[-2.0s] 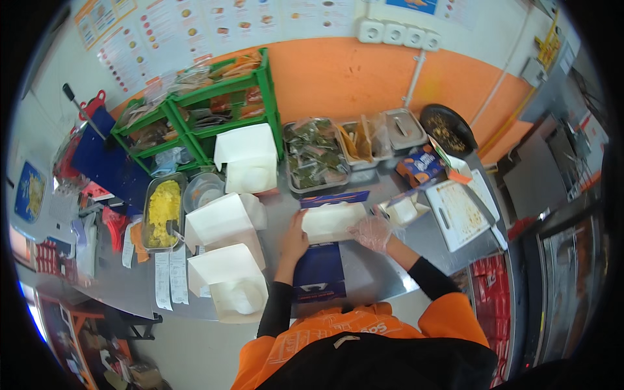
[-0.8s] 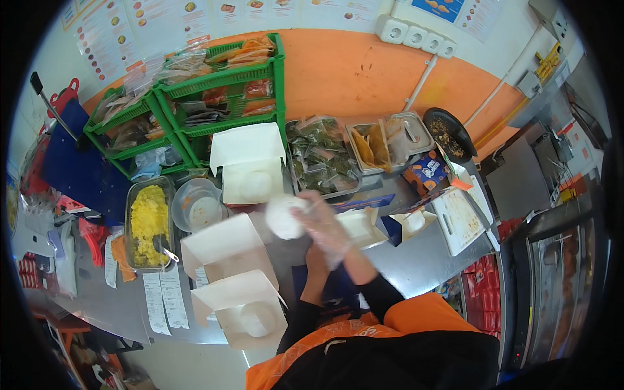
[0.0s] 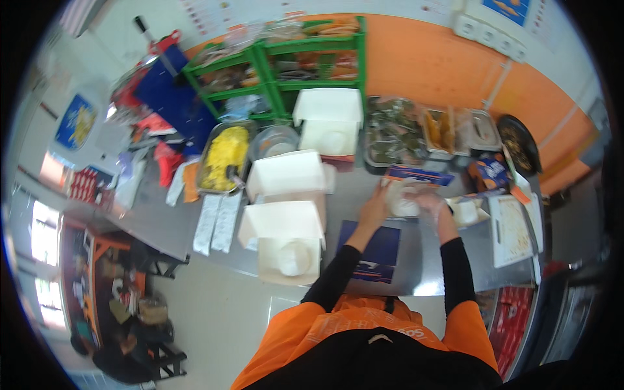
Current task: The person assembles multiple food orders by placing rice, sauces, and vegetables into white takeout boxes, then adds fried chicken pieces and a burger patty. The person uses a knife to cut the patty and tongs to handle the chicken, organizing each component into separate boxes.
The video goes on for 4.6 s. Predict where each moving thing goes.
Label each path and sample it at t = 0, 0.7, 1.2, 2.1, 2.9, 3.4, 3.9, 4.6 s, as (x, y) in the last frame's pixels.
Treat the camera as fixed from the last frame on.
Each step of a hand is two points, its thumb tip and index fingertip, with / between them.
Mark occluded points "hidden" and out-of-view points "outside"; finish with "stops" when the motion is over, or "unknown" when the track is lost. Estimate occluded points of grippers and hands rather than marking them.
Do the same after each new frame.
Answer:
blue takeout box with white interior: (371, 252) (371, 251) (393, 270) (394, 279) (406, 267) (398, 264) stops
wrapped white rice ball: hidden (330, 178) (330, 178) (330, 178) (330, 178) (330, 178) (344, 168) (360, 186)
left hand: (382, 205)/(388, 181) (376, 262)/(388, 226) (399, 251)/(399, 236) (370, 265)/(364, 248) (367, 262)/(377, 246) (371, 264)/(381, 244) (375, 264)/(385, 243) (370, 262)/(380, 243)
right hand: (401, 193)/(402, 188) (396, 276)/(395, 276) (400, 265)/(403, 255) (390, 291)/(393, 282) (419, 292)/(424, 285) (346, 183)/(347, 172) (335, 182)/(332, 173) (359, 184)/(370, 169)

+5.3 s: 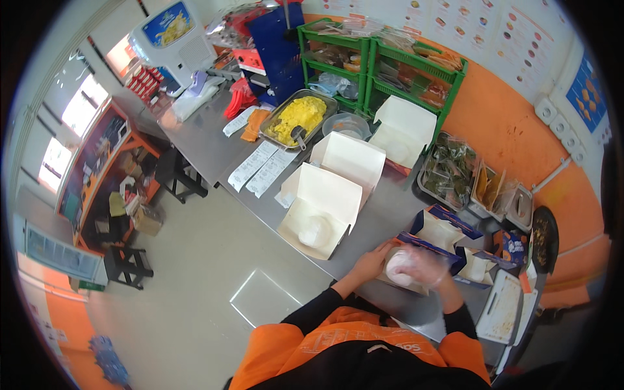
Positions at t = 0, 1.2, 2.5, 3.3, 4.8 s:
long paper order receipt: (252, 166) (263, 174) (205, 192) (261, 179) (336, 292)
paper order receipt: (271, 173) (271, 172) (282, 171) (285, 168) (422, 315)
left hand: (384, 260)/(396, 245) (264, 161)/(258, 154) (200, 195)/(206, 174) (260, 170)/(263, 173) (325, 278)/(325, 272)
right hand: (396, 271)/(404, 251) (274, 183)/(287, 175) (277, 172)/(295, 171) (286, 172)/(291, 174) (426, 324)/(427, 314)

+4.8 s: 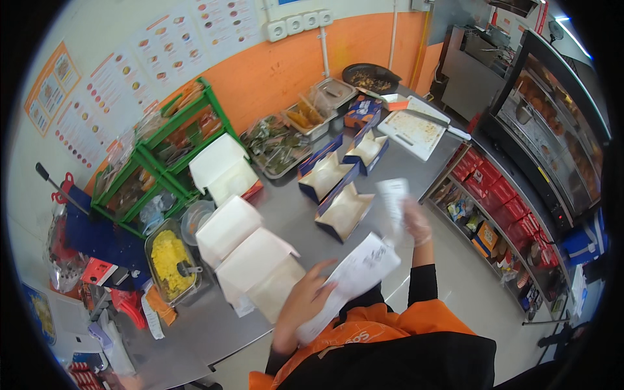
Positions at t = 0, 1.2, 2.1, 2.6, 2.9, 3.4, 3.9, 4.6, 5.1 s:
long paper order receipt: (351, 281) (357, 216) (291, 355) (285, 340) (299, 337) (300, 319) (281, 286) (281, 300) (273, 340)
paper order receipt: (393, 207) (371, 230) (377, 222) stops
white takeout box with rice, dark sides: (261, 273) (261, 273) (265, 279) (269, 269) (268, 271) (289, 253) (302, 236) (266, 216) (265, 215)
white takeout box with rice, red sides: (228, 229) (228, 229) (228, 229) (228, 229) (228, 229) (228, 229) (233, 237) (215, 253) (215, 253)
left hand: (334, 288)/(328, 288) (350, 224)/(350, 223) (289, 361)/(275, 361) (275, 344)/(269, 330) (285, 324)/(278, 314) (287, 312)/(281, 301) (264, 271)/(258, 272) (256, 305)/(256, 311) (248, 340)/(259, 340)
right hand: (402, 204)/(393, 202) (367, 211)/(365, 194) (316, 308)/(307, 304) (315, 298)/(309, 297) (315, 299)/(309, 298) (329, 281)/(323, 279) (339, 261)/(334, 261) (295, 260)/(285, 254) (274, 315)/(271, 307)

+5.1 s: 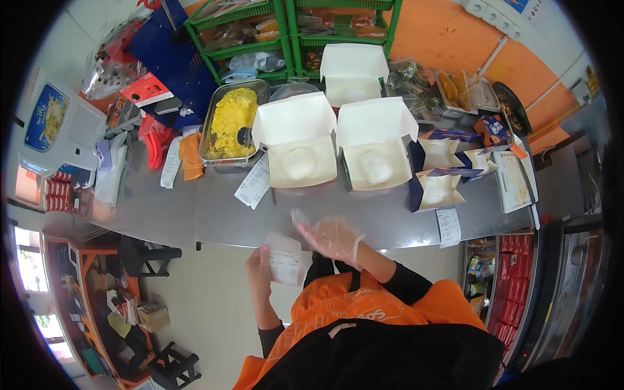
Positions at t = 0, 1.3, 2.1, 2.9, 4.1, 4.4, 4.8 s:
long paper order receipt: (285, 259) (305, 221) stops
left hand: (263, 246)/(271, 250) (296, 216)/(297, 208) (238, 226)/(226, 226) (236, 224)/(228, 224) (234, 230)/(225, 229) stops
right hand: (310, 240)/(310, 229) (318, 194)/(318, 191) (325, 256)/(310, 233) (323, 254)/(317, 225) (389, 13)/(385, 15) stops

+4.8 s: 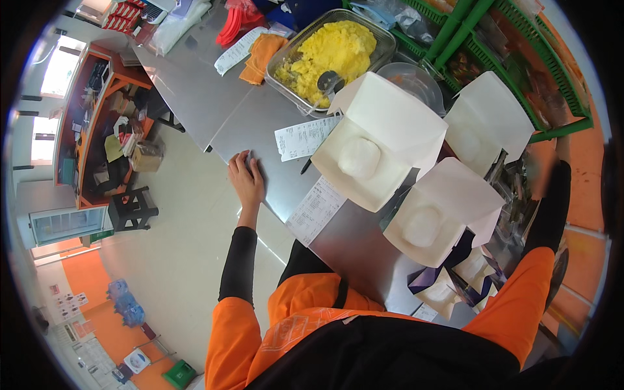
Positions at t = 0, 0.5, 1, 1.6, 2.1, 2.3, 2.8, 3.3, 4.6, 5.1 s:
red-orange sauce packet: hidden hidden (583, 195) (368, 190) (379, 149) (382, 140) (367, 145) (349, 147) (371, 152) (361, 146)
red-orange sauce packet: hidden hidden (584, 202) (346, 205) (391, 195) (517, 210) hidden hidden hidden hidden
orange sauce packet: hidden hidden hidden hidden hidden hidden (563, 74) (576, 76) (432, 212) (441, 210)
orange sauce packet: hidden hidden hidden hidden hidden hidden (561, 76) (575, 79) (440, 214) (487, 115)
left hand: (252, 160)/(247, 152) (253, 159)/(250, 151) (257, 164)/(246, 153) (336, 188)/(347, 164) (359, 139)/(361, 128) (371, 139)/(372, 132) (357, 140)/(360, 138) (339, 150)/(349, 138) (398, 184)/(427, 167) (261, 171)/(273, 156)
right hand: (560, 97)/(556, 96) (570, 121)/(566, 118) (587, 202)/(587, 196) (350, 204)/(359, 180) (410, 207)/(408, 191) (533, 224)/(525, 212) (563, 113)/(559, 110) (577, 110)/(578, 102) (445, 227)/(443, 221) (502, 141)/(498, 140)

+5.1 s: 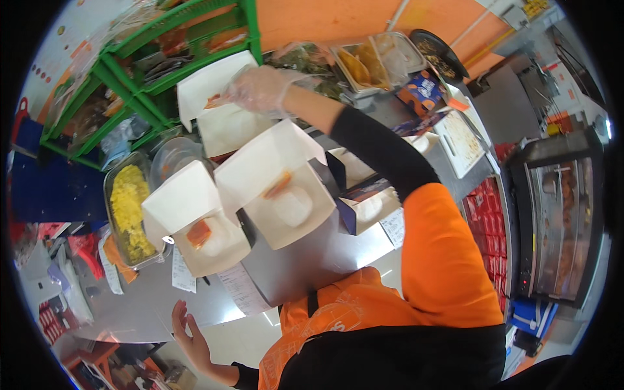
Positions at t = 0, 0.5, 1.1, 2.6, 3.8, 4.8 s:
orange sauce packet: (215, 100) (235, 111) stops
small clear bag of dark condiment: hidden hidden hidden hidden (70, 139) (120, 306)
left hand: (188, 318)/(180, 303) (191, 303)/(186, 281) (374, 260)/(384, 244) (360, 295)/(365, 270) (66, 148)/(68, 145) (100, 292)/(110, 294)
right hand: (237, 98)/(239, 99) (468, 162)/(462, 127) (362, 314)/(362, 315) (383, 274)/(390, 276) (53, 101)/(64, 89) unknown

